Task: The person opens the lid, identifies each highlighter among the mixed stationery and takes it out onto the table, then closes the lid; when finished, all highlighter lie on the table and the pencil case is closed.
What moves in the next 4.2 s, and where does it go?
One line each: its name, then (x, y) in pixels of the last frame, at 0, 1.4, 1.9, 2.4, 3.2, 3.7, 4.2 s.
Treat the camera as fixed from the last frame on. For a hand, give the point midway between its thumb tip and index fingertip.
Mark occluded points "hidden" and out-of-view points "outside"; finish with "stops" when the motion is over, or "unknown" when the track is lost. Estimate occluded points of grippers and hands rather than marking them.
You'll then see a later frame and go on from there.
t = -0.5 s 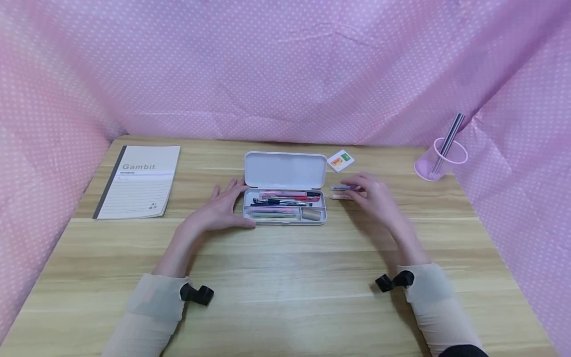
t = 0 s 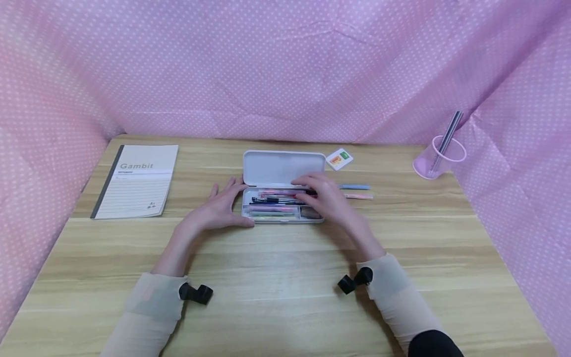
pink highlighter: (281, 192) (281, 192) (281, 192) (281, 193) (281, 193) (287, 191) (332, 195)
right hand: (292, 190) (289, 195) (290, 195) (291, 195) (291, 195) (297, 192) (342, 196)

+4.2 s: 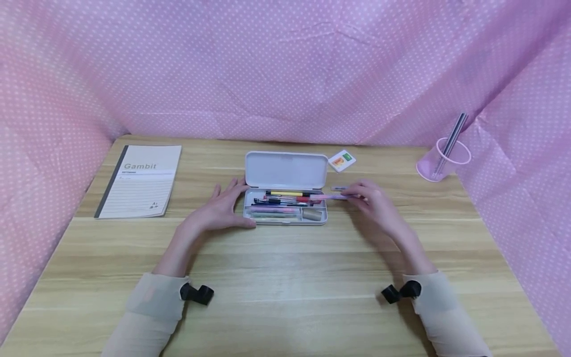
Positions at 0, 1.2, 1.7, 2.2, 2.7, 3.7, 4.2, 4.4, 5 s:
pink highlighter: (334, 196) (353, 205) stops
right hand: (344, 197) (366, 205) (365, 206) (365, 207) (365, 208) (364, 208) (364, 208) (360, 201) (301, 194)

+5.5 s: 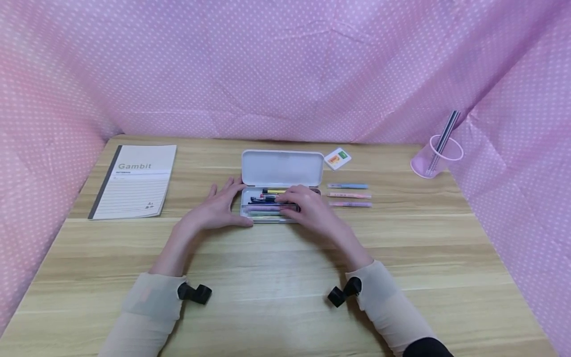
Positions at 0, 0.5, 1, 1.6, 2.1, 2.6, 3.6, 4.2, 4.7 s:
purple highlighter: (269, 207) (269, 208) (269, 207) (269, 207) (269, 207) (286, 204) (350, 207) stops
right hand: (275, 208) (276, 209) (277, 210) (276, 210) (276, 210) (295, 206) (363, 209) stops

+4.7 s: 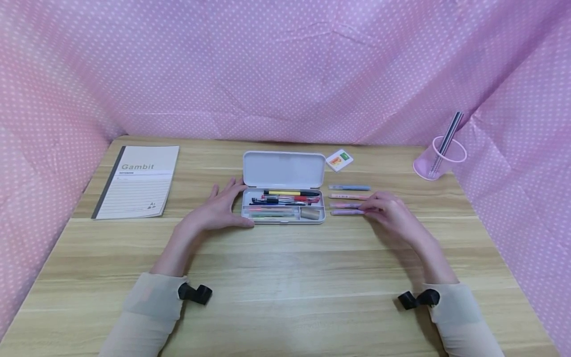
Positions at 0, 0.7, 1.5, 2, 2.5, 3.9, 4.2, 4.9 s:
right hand: (364, 214) (363, 214) (363, 215) (363, 215) (352, 203) (282, 215) stops

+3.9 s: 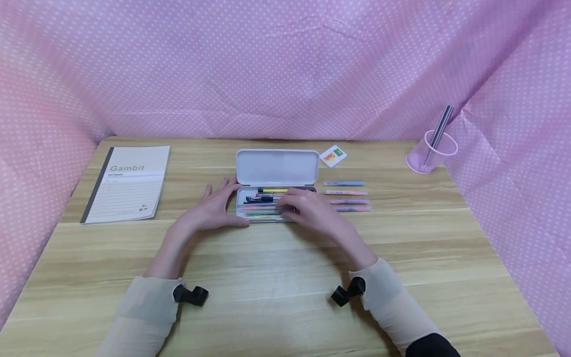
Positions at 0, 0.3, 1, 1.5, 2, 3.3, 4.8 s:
green highlighter: (266, 212) (266, 212) (266, 212) (266, 213) (266, 211) (267, 211) (316, 205)
right hand: (277, 213) (277, 213) (276, 213) (276, 213) (276, 213) (277, 212) (329, 208)

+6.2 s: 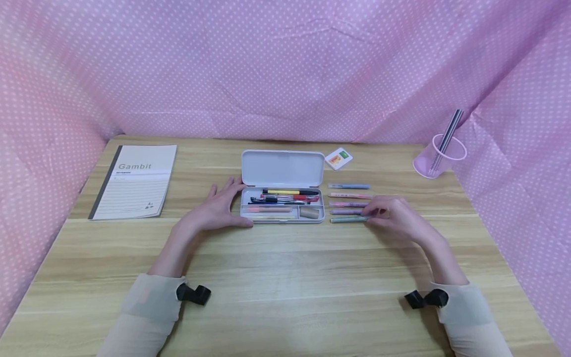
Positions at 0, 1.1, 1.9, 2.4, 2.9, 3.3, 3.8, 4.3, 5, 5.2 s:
right hand: (365, 220) (364, 221) (364, 221) (365, 215) (334, 198) (293, 196) (275, 210) (276, 219) stops

